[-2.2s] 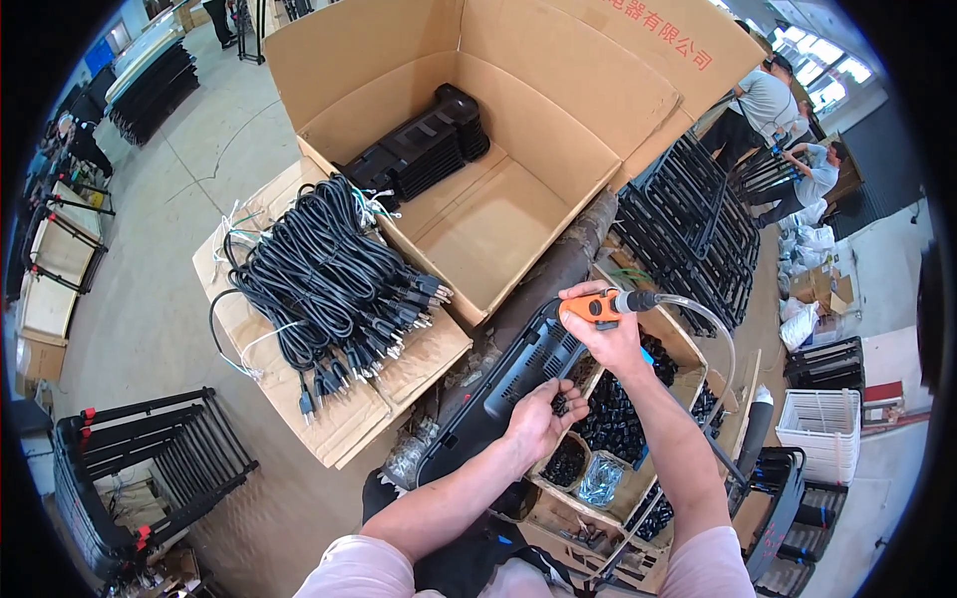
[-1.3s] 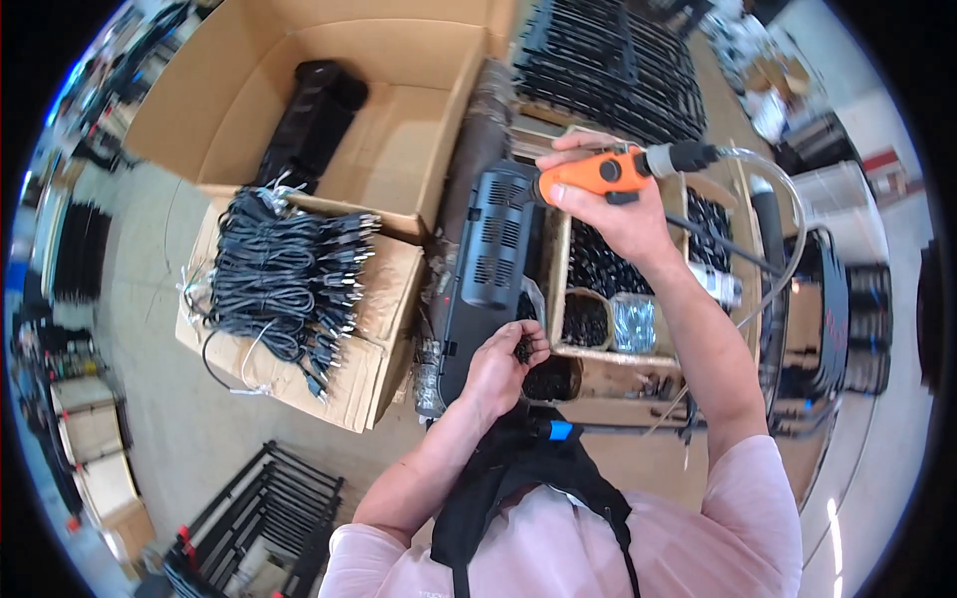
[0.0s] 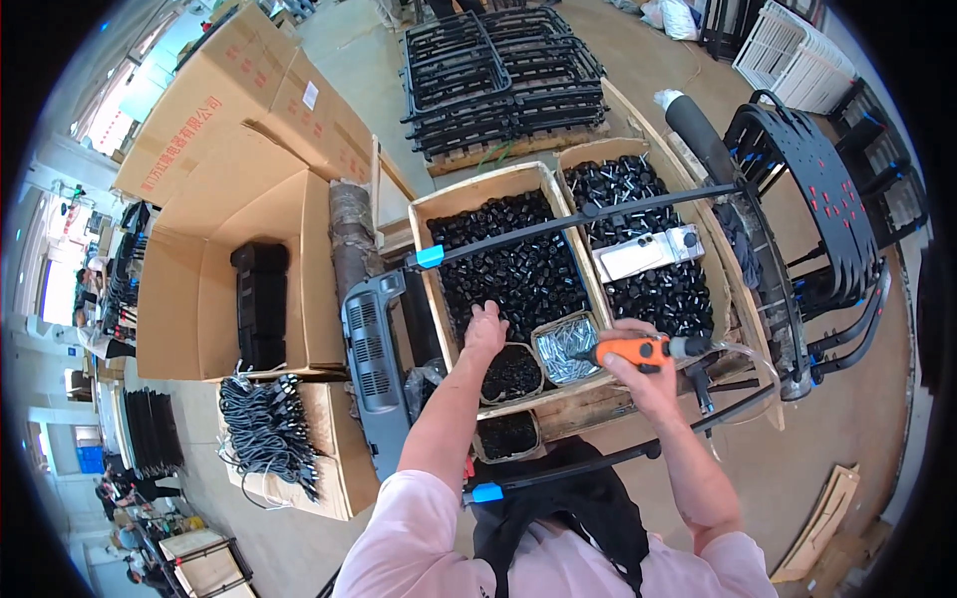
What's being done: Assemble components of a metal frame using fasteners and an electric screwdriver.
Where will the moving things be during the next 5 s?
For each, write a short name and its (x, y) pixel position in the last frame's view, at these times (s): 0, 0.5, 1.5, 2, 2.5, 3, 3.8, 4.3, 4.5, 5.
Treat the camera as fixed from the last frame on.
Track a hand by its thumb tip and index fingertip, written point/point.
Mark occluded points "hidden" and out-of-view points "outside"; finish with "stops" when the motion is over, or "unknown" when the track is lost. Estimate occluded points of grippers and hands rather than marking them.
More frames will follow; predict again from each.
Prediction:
orange powered screwdriver: (640, 351) (555, 274) (562, 285) stops
silver bolt: hidden hidden hidden (503, 387) (471, 419) hidden hidden (388, 442) (395, 438) (389, 427)
left hand: (503, 324)/(491, 310) (486, 325)/(478, 317) (493, 415)/(493, 400) (493, 417)/(500, 407) (468, 426)/(479, 421) (431, 436)/(444, 435) (390, 473)/(400, 466) (395, 450)/(407, 438) (401, 444)/(414, 434) (400, 418)/(414, 416)
right hand: (607, 358)/(617, 326) (532, 292)/(543, 280) (582, 334)/(585, 333) (507, 380)/(503, 379) (474, 417)/(472, 408) (437, 447)/(428, 431) (394, 445)/(387, 429) (374, 428)/(373, 412) (380, 423)/(380, 408) (397, 433)/(390, 421)

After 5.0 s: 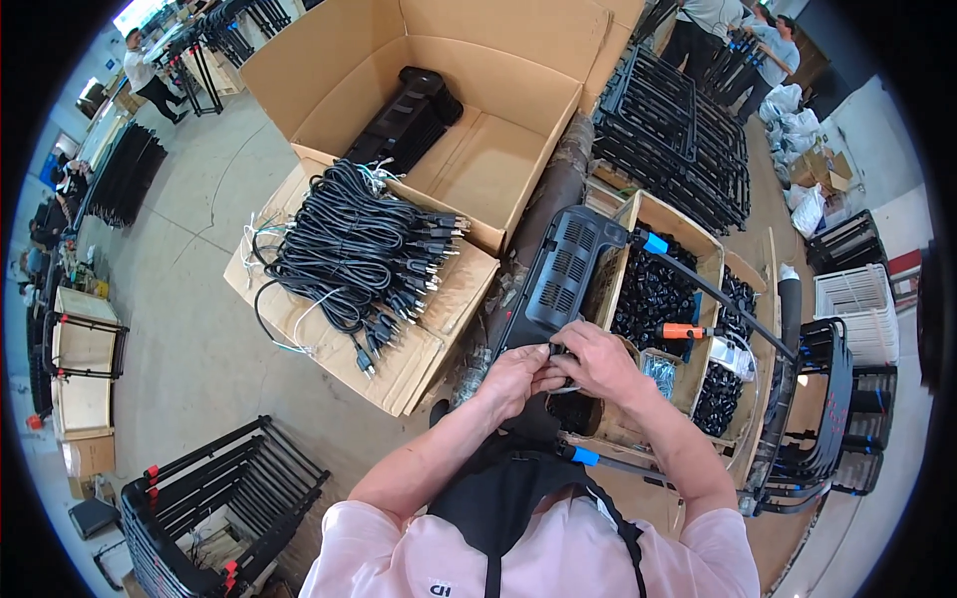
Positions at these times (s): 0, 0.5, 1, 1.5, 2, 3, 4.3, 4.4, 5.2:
orange powered screwdriver: (683, 332) (683, 332) (683, 332) (683, 332) (683, 332) (683, 332) (693, 312) (680, 297) (643, 249)
handful of small black screws: hidden hidden hidden hidden hidden (614, 360) (593, 320) (587, 309) (587, 303)
left hand: (544, 345)/(559, 351) (547, 358)/(561, 361) (554, 370)/(565, 372) (587, 374)/(593, 379) (609, 353)/(611, 359) (618, 343)/(628, 350) (590, 294)/(605, 301) (579, 280)/(596, 284) (577, 276)/(593, 275)
right hand: (560, 358)/(561, 344) (555, 251)/(555, 239) (579, 259)/(581, 249) (601, 375)/(586, 366) (603, 371)/(600, 369) (671, 346)/(670, 343) (682, 309)/(694, 283) (661, 295)/(673, 264) (613, 243)/(625, 218)

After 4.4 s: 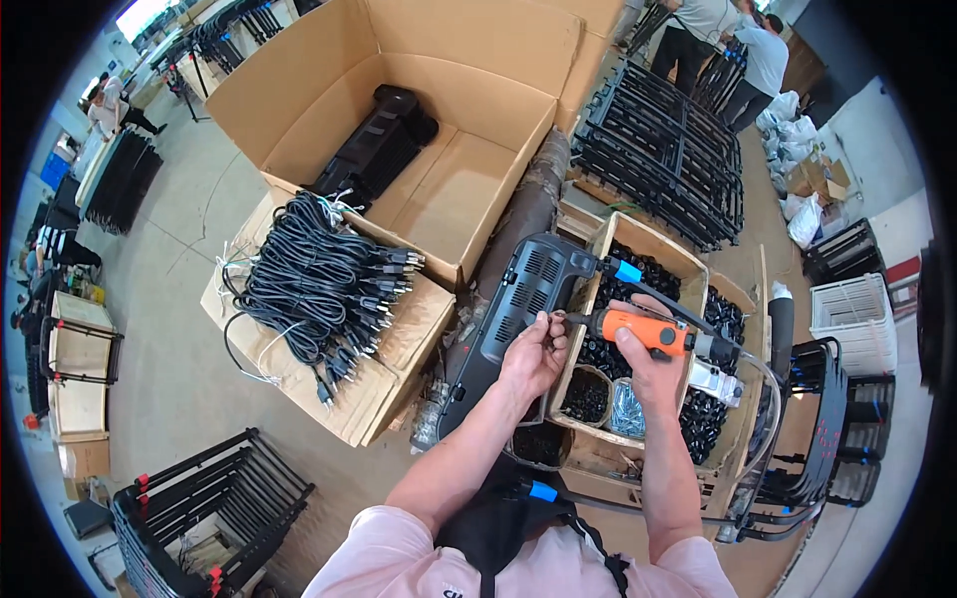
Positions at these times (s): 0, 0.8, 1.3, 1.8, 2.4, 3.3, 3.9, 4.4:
orange powered screwdriver: (646, 333) (607, 280) (582, 257) (563, 240) (593, 296) (580, 282) (559, 266) (584, 391)
handful of small black screws: (549, 342) (549, 336) hidden hidden (517, 324) hidden hidden (498, 394)
left hand: (541, 311)/(560, 316) (539, 308)/(556, 307) (546, 332)/(556, 338) (519, 325)/(530, 330) (504, 299)/(519, 298) (540, 338)/(553, 337) (508, 371)/(524, 381) (484, 366)/(504, 367)
right hand: (621, 335)/(638, 299) (570, 278)/(587, 249) (546, 262)/(560, 234) (531, 253)/(538, 231) (555, 301)/(570, 263) (542, 286)/(558, 255) (528, 281)/(538, 252) (544, 402)/(564, 359)

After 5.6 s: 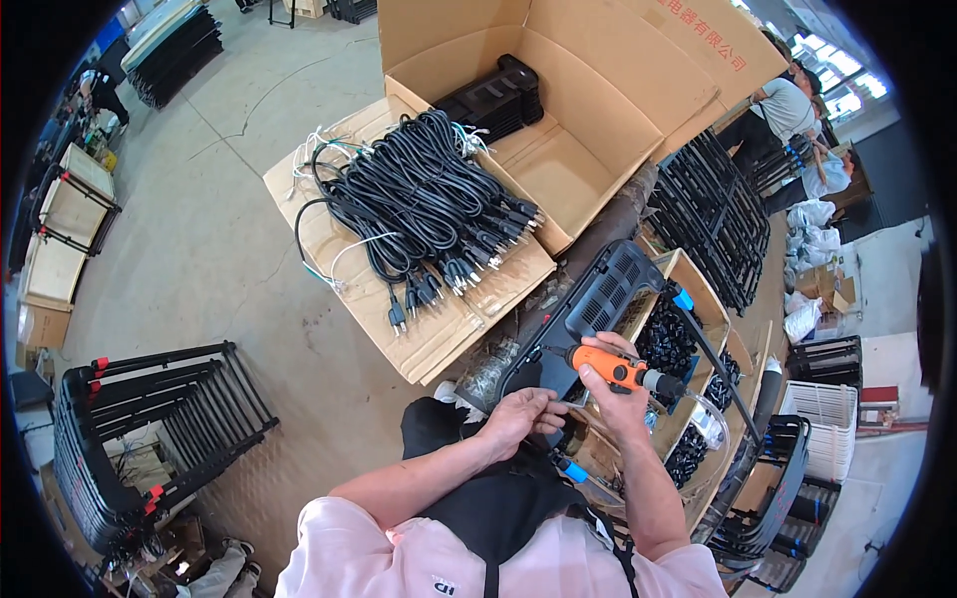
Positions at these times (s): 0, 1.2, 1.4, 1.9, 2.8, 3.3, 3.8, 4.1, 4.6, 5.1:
orange powered screwdriver: (613, 369) (618, 400) (619, 406) (597, 396) (660, 454) (596, 557) (591, 464) stops
left hand: (544, 391)/(555, 401) (525, 371)/(540, 380) (525, 371)/(540, 378) (527, 369)/(542, 365) (536, 397)/(545, 391) (580, 468)/(579, 458) (571, 457)/(539, 450) (566, 458)/(536, 452) (547, 498)/(541, 482) (557, 462)/(568, 467)

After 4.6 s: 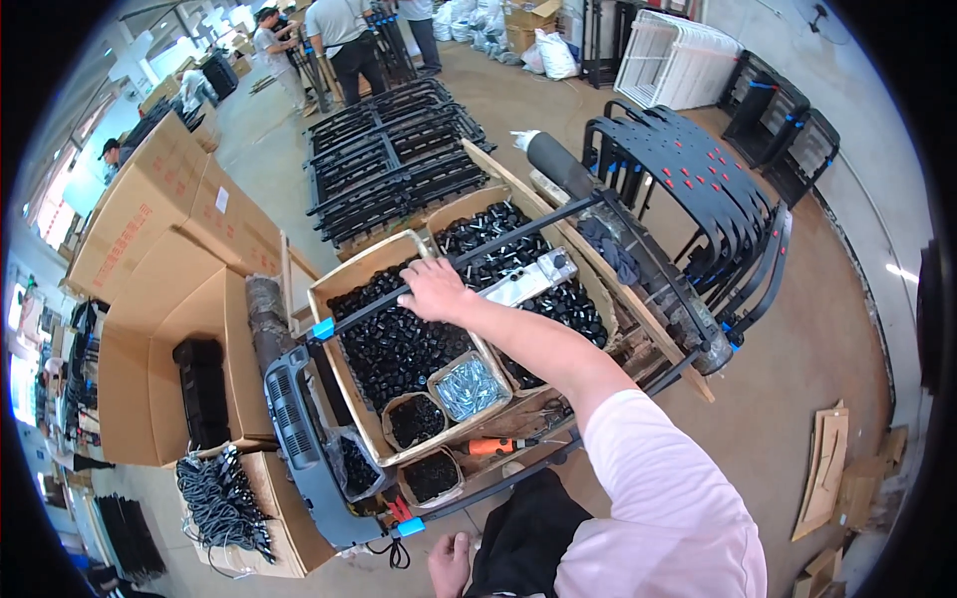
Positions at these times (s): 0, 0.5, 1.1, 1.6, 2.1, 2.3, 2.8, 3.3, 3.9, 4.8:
black metal frame with vented plastic console: (304, 446) (293, 478) hidden outside (246, 587) (245, 583) (249, 573) (271, 587) stops
black tubular metal frame with blue clips: (752, 269) (752, 269) (752, 269) (752, 269) (752, 269) (752, 269) (752, 269) (752, 269) (752, 269) (762, 291)
left hand: (464, 537)/(454, 528) (421, 519)/(443, 506) outside outside (250, 570)/(242, 565) (250, 563)/(242, 557) (282, 563)/(283, 564) (406, 566)/(410, 569) (500, 494)/(500, 493) (750, 297)/(735, 280)
right hand: (403, 302)/(412, 281) (392, 284)/(411, 271) (115, 546)/(119, 495) outside (380, 565)/(369, 559) (376, 564)/(373, 554) (391, 562)/(397, 550) (486, 551)/(493, 543) (601, 518)/(601, 517) (681, 424)/(671, 428)

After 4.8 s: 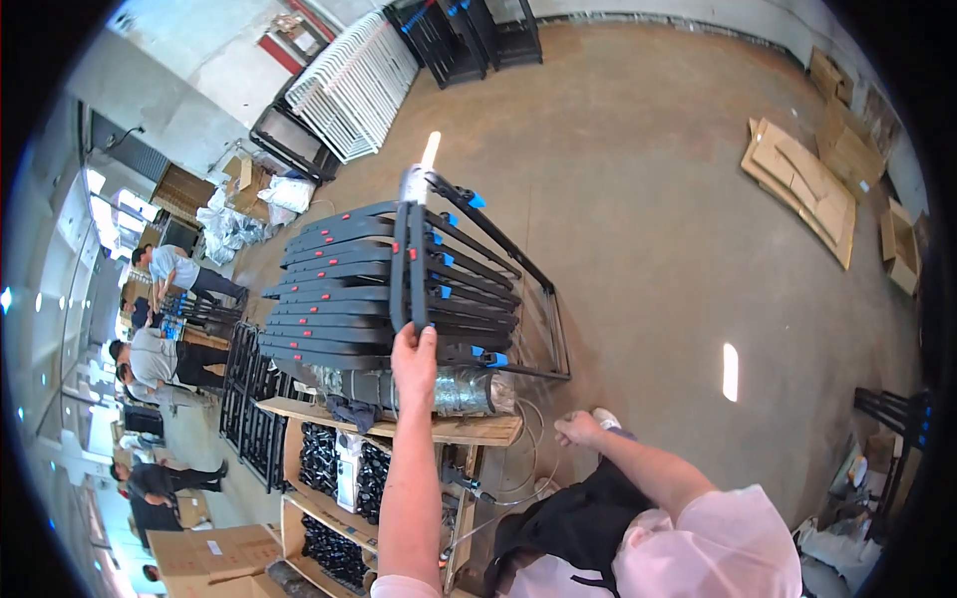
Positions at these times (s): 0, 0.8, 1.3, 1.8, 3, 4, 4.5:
black tubular metal frame with blue clips: (464, 277) (505, 275) (525, 283) (316, 425) (410, 498) (393, 517) (393, 517)
black pistol-grip air driver: (456, 478) hidden hidden hidden (456, 477) (495, 464) (409, 424)
left hand: (432, 329)/(418, 323) (507, 289)/(496, 302) (500, 381)/(486, 387) outside outside (374, 535)/(369, 524) (345, 426)/(364, 400)
right hand: (556, 424)/(557, 429) (556, 375)/(535, 391) (579, 366)/(561, 373) (592, 314)/(558, 310) (456, 479)/(455, 468) (502, 479)/(509, 458) (400, 456)/(427, 441)

